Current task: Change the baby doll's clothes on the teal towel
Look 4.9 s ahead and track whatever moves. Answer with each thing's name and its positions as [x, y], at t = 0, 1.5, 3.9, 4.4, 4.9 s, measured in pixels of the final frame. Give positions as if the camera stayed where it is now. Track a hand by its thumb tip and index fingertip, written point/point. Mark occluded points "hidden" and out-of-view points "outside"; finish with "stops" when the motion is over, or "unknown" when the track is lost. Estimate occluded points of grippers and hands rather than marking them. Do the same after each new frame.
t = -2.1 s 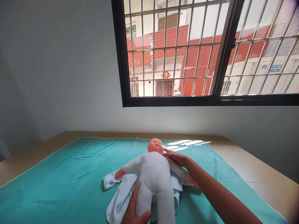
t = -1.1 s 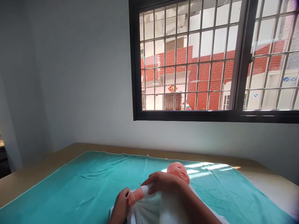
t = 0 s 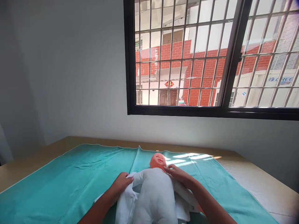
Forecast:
baby doll: [156, 192] [156, 203] outside stops
white patterned baby shirt: [140, 198] [147, 207] outside outside outside
left hand: [134, 177]/[130, 180] [175, 190]/[175, 187] [142, 175]/[143, 167] [158, 182]/[159, 182] unknown
right hand: [164, 166]/[167, 172] [171, 191]/[172, 192] unknown

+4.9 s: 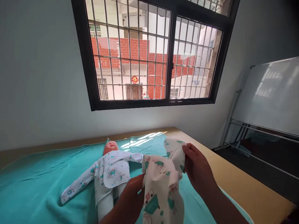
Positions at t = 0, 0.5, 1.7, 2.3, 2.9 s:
white patterned baby pants: [163, 187] [128, 206] [117, 194] [92, 200] [118, 181]
left hand: [155, 181]/[158, 191] [123, 175]/[122, 188] [91, 193]/[101, 187] [68, 180]/[67, 191] [115, 155]/[115, 138]
right hand: [183, 146]/[185, 155] [156, 183]/[164, 191] [115, 169]/[121, 158] [123, 166]/[115, 172] [111, 177]/[113, 178]

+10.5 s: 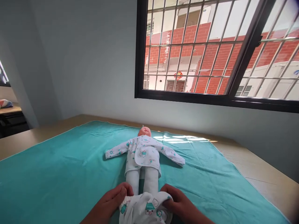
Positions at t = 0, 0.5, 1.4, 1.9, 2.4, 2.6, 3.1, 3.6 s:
white patterned baby pants: [146, 208] [136, 197] [141, 183] [140, 185] [139, 185] [140, 184] [139, 183] [132, 187]
left hand: [130, 187]/[129, 203] [131, 168]/[131, 181] [138, 188]/[144, 181] [138, 193]/[145, 179] [138, 175]/[143, 173] [139, 173]/[144, 176] [134, 173]/[145, 176] [134, 180]/[134, 179]
right hand: [161, 199]/[162, 201] [134, 182]/[134, 181] [143, 170]/[137, 169] [143, 171]/[135, 175] [141, 172]/[134, 174] [144, 166]/[134, 167] [140, 171]/[135, 166] [133, 202]/[127, 177]

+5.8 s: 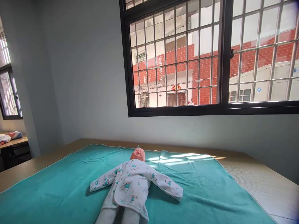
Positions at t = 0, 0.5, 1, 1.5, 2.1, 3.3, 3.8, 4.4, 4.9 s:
white patterned baby shirt: [131, 184] [131, 184] [131, 184] [131, 180] [131, 183] [124, 181] stops
white patterned baby pants: hidden hidden outside outside outside [89, 215] [111, 213] [111, 209] [109, 206]
right hand: [125, 153]/[126, 155] [112, 189]/[113, 184] [116, 208]/[116, 215] [121, 210]/[122, 203] [161, 182]/[161, 190] [110, 211]/[112, 218] [140, 220]/[141, 206] [141, 210]/[144, 193] [146, 200]/[137, 191]

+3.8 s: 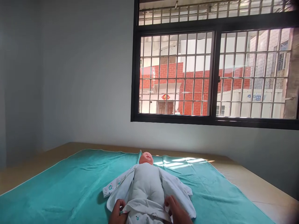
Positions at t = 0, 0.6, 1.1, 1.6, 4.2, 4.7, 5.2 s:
baby doll: [147, 182] [147, 182] [147, 182] [147, 182] hidden [148, 175] [149, 176]
white patterned baby pants: [145, 215] [149, 209] [150, 206] [147, 199] hidden [154, 196] [153, 195]
left hand: [126, 207]/[123, 209] [139, 198]/[134, 196] [135, 205]/[137, 200] [137, 181]/[136, 183] unknown
right hand: [163, 220]/[162, 207] [164, 210]/[161, 195] [169, 200]/[160, 193] [162, 190]/[160, 184] unknown

